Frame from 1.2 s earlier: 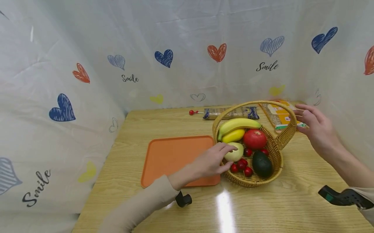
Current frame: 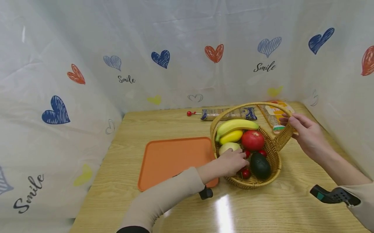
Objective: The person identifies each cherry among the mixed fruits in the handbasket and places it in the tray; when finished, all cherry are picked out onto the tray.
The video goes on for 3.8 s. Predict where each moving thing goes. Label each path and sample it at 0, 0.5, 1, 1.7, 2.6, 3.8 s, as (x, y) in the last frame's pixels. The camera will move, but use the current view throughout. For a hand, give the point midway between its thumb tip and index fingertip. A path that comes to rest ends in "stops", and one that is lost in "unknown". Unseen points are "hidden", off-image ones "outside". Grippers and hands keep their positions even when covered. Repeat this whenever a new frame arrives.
dark red cherry: hidden hidden (241, 167) (221, 158) (200, 146) (195, 144)
left hand: (243, 172) (243, 171) (243, 168) (224, 161) (203, 149) (196, 146)

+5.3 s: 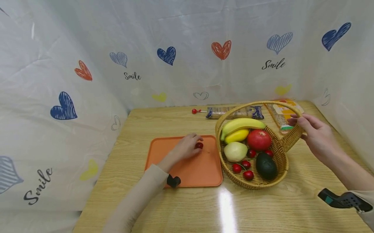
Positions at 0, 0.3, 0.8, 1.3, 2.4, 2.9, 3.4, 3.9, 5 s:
dark red cherry: (248, 175) (248, 175) (248, 175) (248, 175) (248, 175) (249, 175) (251, 173) (252, 171) (220, 153)
left hand: (201, 146) (203, 149) (218, 157) (229, 160) (253, 179) (250, 181) (250, 180) (254, 176) (223, 157)

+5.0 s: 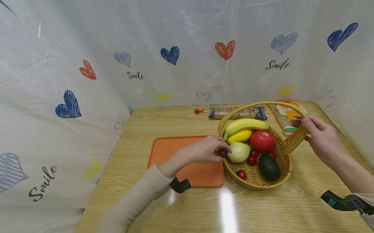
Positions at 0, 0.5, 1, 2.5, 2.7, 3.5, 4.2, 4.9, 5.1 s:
dark red cherry: (223, 153) (207, 145) (188, 138) (183, 144) stops
left hand: (226, 157) (211, 150) (191, 141) (184, 146) (185, 144) (205, 153) (231, 162) (246, 166) (253, 168)

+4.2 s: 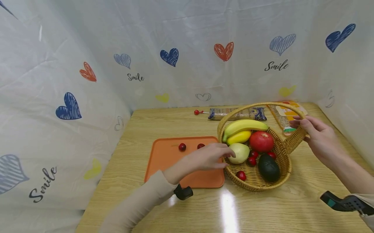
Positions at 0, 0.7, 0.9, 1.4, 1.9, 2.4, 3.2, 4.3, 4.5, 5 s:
red cherry: (241, 175) (241, 175) (241, 175) hidden hidden hidden hidden (245, 162) (243, 160) (232, 154)
left hand: (230, 163) (245, 167) (252, 169) (262, 175) (259, 182) (253, 183) (249, 184) (251, 169) (249, 166) (237, 159)

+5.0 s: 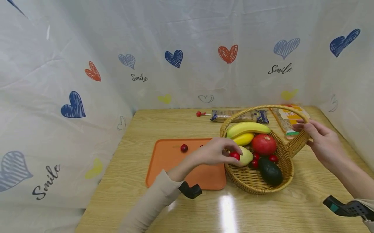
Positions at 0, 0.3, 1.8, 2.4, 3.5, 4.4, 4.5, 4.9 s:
red cherry: (234, 156) (220, 150) (167, 137) (164, 142) hidden (162, 145) stops
left hand: (240, 161) (224, 154) (170, 139) (165, 143) (181, 140) (227, 158) (228, 159) (241, 167)

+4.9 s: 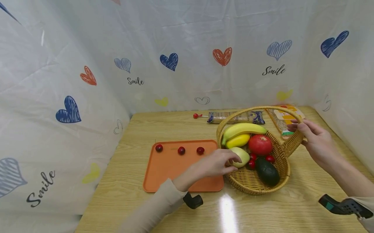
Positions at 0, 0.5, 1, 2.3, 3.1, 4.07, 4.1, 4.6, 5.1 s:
red cherry: (252, 164) (252, 164) (252, 164) (252, 164) hidden (256, 167) (256, 167) (252, 164) (242, 166)
left hand: (238, 168) (241, 174) (243, 180) (253, 186) (255, 170) (257, 172) (258, 171) (255, 168) (244, 170)

